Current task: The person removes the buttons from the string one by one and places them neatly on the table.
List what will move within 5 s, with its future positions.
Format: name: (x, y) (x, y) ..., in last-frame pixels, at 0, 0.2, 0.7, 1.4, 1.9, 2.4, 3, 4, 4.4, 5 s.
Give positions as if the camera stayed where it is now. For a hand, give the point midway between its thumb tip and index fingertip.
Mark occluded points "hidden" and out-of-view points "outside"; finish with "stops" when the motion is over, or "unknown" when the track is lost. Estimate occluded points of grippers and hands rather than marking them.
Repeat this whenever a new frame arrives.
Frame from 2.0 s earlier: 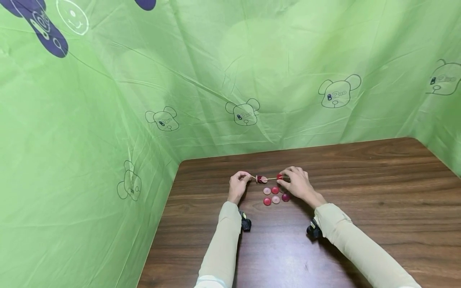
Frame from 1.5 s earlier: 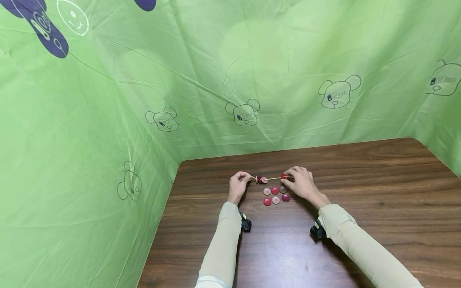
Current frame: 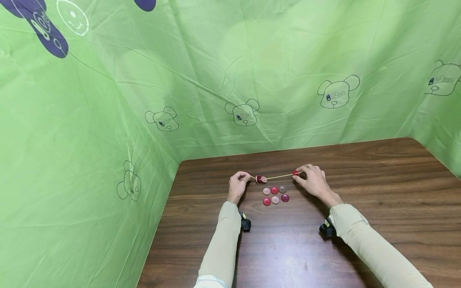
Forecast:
red button: (295, 173) (297, 173) (301, 172) (304, 173) (295, 182) (290, 188) (290, 188) hidden hidden hidden
right hand: (296, 175) (297, 175) (301, 174) (304, 174) (295, 183) (290, 191) (290, 189) (273, 180) (263, 180) (262, 181)

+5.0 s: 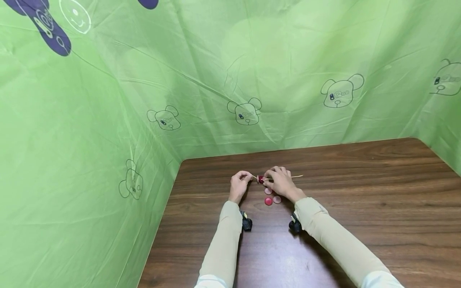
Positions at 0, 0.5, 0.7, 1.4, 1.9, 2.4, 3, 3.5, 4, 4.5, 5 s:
pink button: (265, 179) (270, 178) (271, 177) (278, 176) (283, 176) (289, 175) (295, 175) (299, 174) (303, 173) (306, 173) (301, 181)
right hand: (264, 181) (270, 179) (271, 179) (278, 178) (284, 178) (290, 177) (296, 176) (300, 175) (304, 175) (307, 174) (301, 183)

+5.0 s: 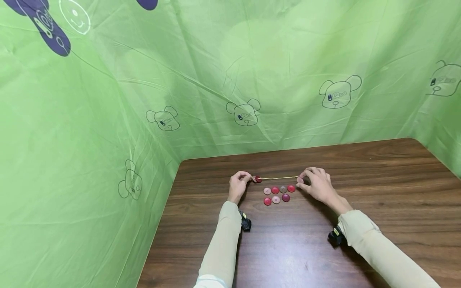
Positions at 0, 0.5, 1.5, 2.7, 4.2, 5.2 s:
pink button: (300, 181) (296, 192) (294, 196) hidden hidden hidden
yellow string: (275, 178) (275, 179) (275, 178) (272, 178) (289, 177) (294, 175)
right hand: (300, 183) (297, 196) (296, 197) (266, 181) (257, 180) (262, 178)

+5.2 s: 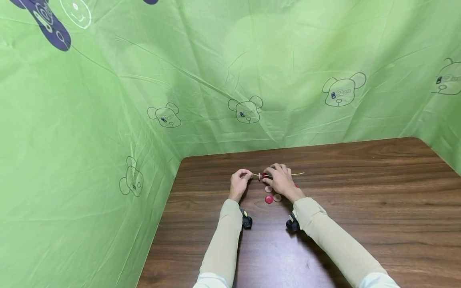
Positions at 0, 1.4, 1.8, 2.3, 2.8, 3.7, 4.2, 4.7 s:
dark red button: (264, 176) (281, 173) (285, 173) (289, 172) (294, 173) (302, 172) (306, 172) (308, 172)
yellow string: (296, 174) (274, 174) stops
right hand: (263, 176) (280, 175) (283, 175) (289, 174) (294, 174) (302, 174) (305, 173) (307, 173)

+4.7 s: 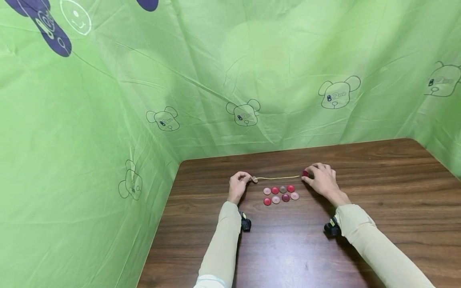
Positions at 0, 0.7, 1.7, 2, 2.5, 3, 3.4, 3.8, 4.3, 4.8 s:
dark red button: (305, 174) (301, 184) stops
yellow string: (275, 178) (275, 178) (275, 178) (275, 178) (275, 178) (275, 179) (273, 178) (268, 178) (286, 177) (286, 177)
right hand: (305, 175) (301, 186) (300, 186) (300, 186) (299, 184) (282, 180) (269, 180) (260, 180) (253, 179) (254, 180)

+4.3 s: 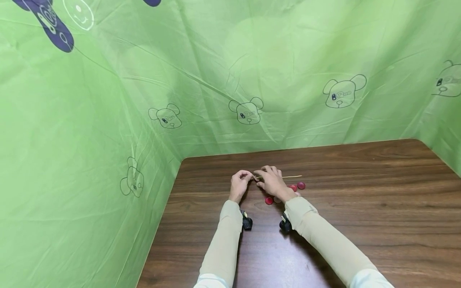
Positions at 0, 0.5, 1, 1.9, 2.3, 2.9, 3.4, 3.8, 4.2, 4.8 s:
beige button: (256, 179) (256, 178) (263, 176) (275, 174) (279, 174) (287, 173) (293, 173) (296, 172) (301, 171) (304, 171)
yellow string: (288, 177) (288, 177) (268, 177) (272, 175) (276, 174) stops
right hand: (255, 178) (256, 179) (262, 179) (275, 177) (280, 176) (287, 175) (293, 175) (297, 174) (301, 173) (306, 173)

